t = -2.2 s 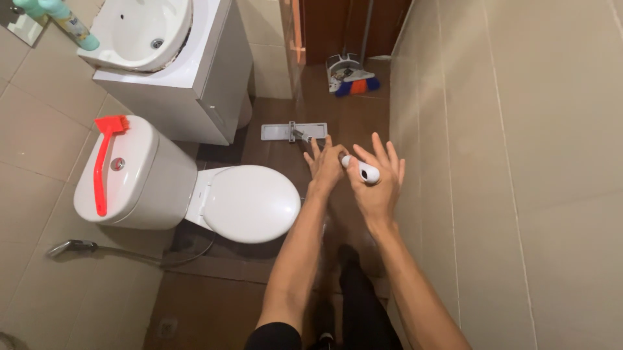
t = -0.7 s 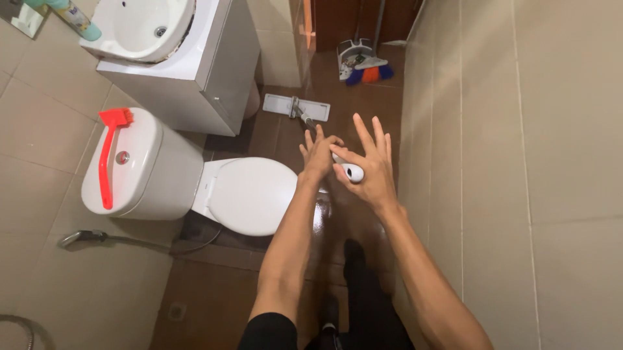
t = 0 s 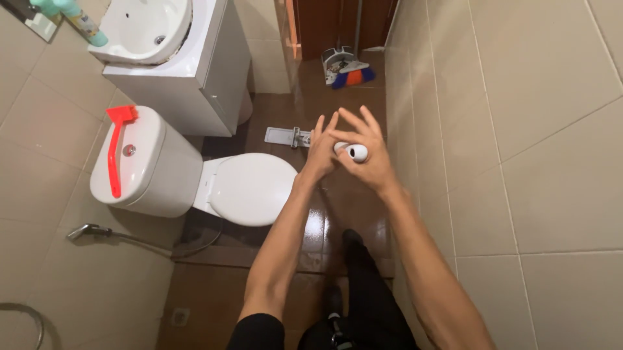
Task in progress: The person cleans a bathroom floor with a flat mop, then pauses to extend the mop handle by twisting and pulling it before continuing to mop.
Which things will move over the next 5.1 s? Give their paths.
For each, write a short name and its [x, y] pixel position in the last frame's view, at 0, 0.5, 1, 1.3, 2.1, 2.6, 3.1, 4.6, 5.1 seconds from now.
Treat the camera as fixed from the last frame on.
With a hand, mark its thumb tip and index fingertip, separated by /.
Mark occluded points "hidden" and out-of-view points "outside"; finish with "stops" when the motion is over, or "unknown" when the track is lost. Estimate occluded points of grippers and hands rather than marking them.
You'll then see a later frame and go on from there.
flat mop with white head and metal handle: [304, 138] [294, 119] [289, 85] [289, 68] [298, 91] [300, 135] [296, 137] [293, 83] [294, 110]
left hand: [348, 153]/[353, 135] [341, 120]/[343, 103] [328, 79]/[331, 67] [326, 71]/[327, 59] [327, 120]/[328, 108] [345, 133]/[346, 122] [343, 128]/[345, 122] [327, 115]/[327, 100] [341, 134]/[337, 119]
right hand: [340, 153]/[331, 133] [331, 120]/[327, 94] [323, 69]/[319, 45] [323, 58]/[320, 37] [326, 123]/[328, 107] [345, 123]/[351, 102] [343, 121]/[350, 103] [320, 109]/[328, 96] [332, 130]/[335, 114]

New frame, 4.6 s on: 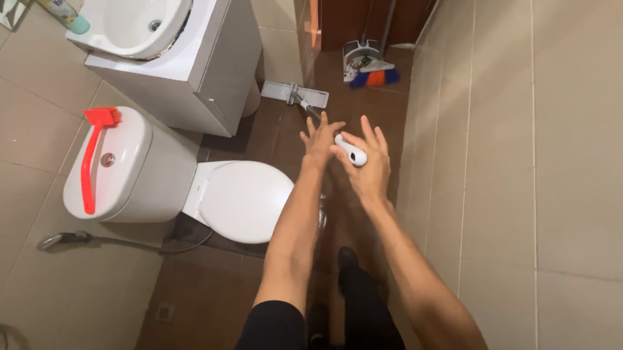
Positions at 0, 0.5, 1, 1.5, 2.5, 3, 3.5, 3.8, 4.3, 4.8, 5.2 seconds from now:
flat mop with white head and metal handle: [306, 106] [302, 143] [305, 193] [302, 158] [309, 86] [307, 108] [313, 170] [331, 217] [357, 297] [358, 348] [359, 337]
left hand: [341, 140]/[343, 122] [354, 169]/[351, 150] [369, 185]/[371, 164] [352, 169]/[358, 154] [356, 111]/[359, 97] [338, 141]/[342, 118] [372, 190]/[362, 162] [400, 222]/[390, 190] [413, 278]/[420, 248] [416, 315]/[420, 288] [417, 321]/[420, 294]
right hand: [333, 151]/[344, 135] [344, 184]/[349, 165] [359, 205]/[362, 178] [343, 188]/[345, 167] [353, 108]/[361, 93] [336, 162]/[349, 135] [361, 228]/[376, 198] [394, 273]/[415, 238] outside/[457, 334] outside outside

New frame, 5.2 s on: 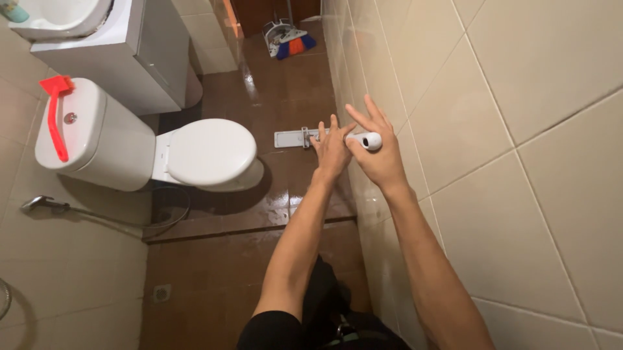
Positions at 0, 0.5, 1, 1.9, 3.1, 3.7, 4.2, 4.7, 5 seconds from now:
flat mop with white head and metal handle: [308, 138] [311, 107] [312, 59] [310, 47] [305, 144] [302, 110] [302, 68] [314, 42] [316, 46]
left hand: [356, 141]/[353, 123] [343, 127]/[345, 114] [340, 88]/[335, 77] [335, 101]/[337, 77] [357, 151]/[370, 133] [348, 126]/[353, 100] [337, 85]/[341, 68] [338, 76]/[344, 62] [345, 91]/[340, 88]
right hand: [349, 143]/[348, 108] [339, 135]/[337, 109] [328, 86]/[328, 65] [328, 93]/[330, 76] [340, 151]/[358, 120] [330, 113]/[342, 93] [322, 73]/[329, 56] [329, 66]/[334, 53] [326, 87]/[334, 75]

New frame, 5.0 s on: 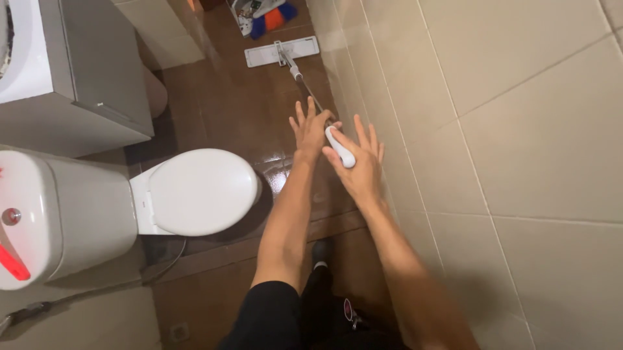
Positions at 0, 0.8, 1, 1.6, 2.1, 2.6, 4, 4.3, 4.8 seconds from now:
flat mop with white head and metal handle: [299, 80] [282, 178] [274, 229] [269, 231] [237, 154] [195, 87] [239, 167] [265, 193] [284, 197]
left hand: [340, 125]/[332, 119] [336, 198]/[337, 189] [347, 225]/[348, 211] [329, 227]/[330, 203] [294, 172]/[292, 151] [258, 115]/[257, 99] [315, 178]/[307, 164] [329, 198]/[334, 178] [360, 196]/[354, 180]
right hand: [324, 152]/[332, 130] [330, 263]/[338, 236] [348, 299]/[355, 268] [335, 298]/[336, 274] [287, 215]/[286, 194] [237, 141]/[236, 121] [298, 233]/[289, 216] [329, 264]/[322, 239] [352, 262]/[350, 237]

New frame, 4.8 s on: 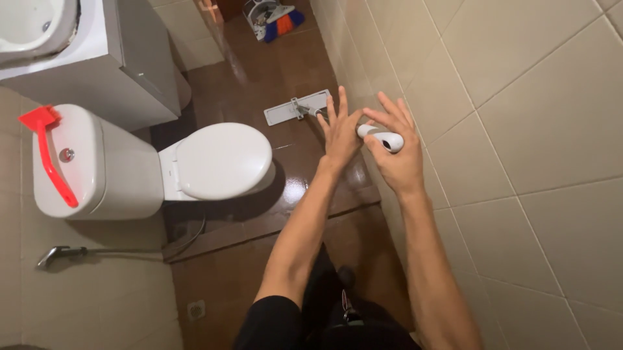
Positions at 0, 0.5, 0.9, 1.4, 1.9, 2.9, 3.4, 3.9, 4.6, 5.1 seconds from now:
flat mop with white head and metal handle: [311, 111] [309, 75] [304, 30] [304, 15] [309, 19] [331, 93] [333, 115] [336, 108] [324, 72] [322, 74]
left hand: [372, 124]/[367, 112] [353, 106]/[356, 88] [345, 68]/[341, 55] [340, 57]/[336, 46] [347, 68]/[345, 53] [367, 140]/[379, 137] [383, 159]/[394, 156] [376, 150]/[397, 145] [342, 121]/[361, 113] [337, 125]/[369, 120]
right hand: [368, 140]/[366, 113] [349, 109]/[347, 89] [331, 66]/[330, 47] [324, 51]/[325, 31] [338, 62]/[351, 46] [390, 138]/[398, 125] [426, 153]/[456, 154] [406, 153]/[449, 140] [385, 112]/[418, 113] [373, 127]/[423, 142]

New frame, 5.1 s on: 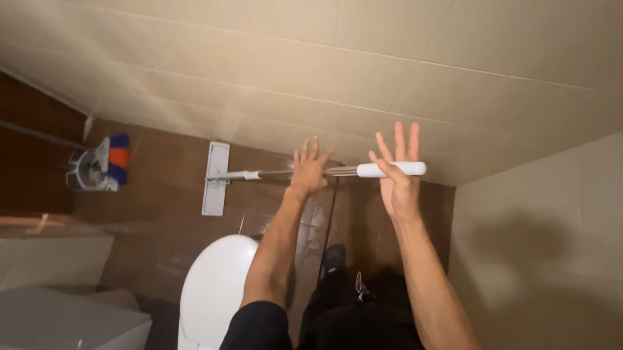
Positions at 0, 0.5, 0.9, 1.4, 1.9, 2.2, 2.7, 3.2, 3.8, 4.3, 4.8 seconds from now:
flat mop with white head and metal handle: [277, 174] [328, 180] [382, 184] [419, 192] [415, 192] [395, 193] [334, 197] [292, 198] [302, 202] [344, 202] [391, 211]
left hand: [321, 178]/[334, 147] [378, 186]/[397, 158] [429, 189]/[459, 164] [456, 191]/[485, 174] [450, 199]/[481, 174] [431, 202]/[458, 173] [375, 200]/[393, 170] [337, 197]/[344, 171] [347, 202]/[355, 178] [387, 202]/[397, 177] [426, 208]/[448, 188]
right hand: [380, 163]/[416, 123] [461, 174]/[520, 142] [561, 184]/outside [606, 190]/outside [590, 202]/outside [553, 198]/outside [459, 192]/[508, 151] [398, 196]/[438, 154] [413, 209]/[453, 166] [477, 211]/[533, 172] [552, 223]/outside

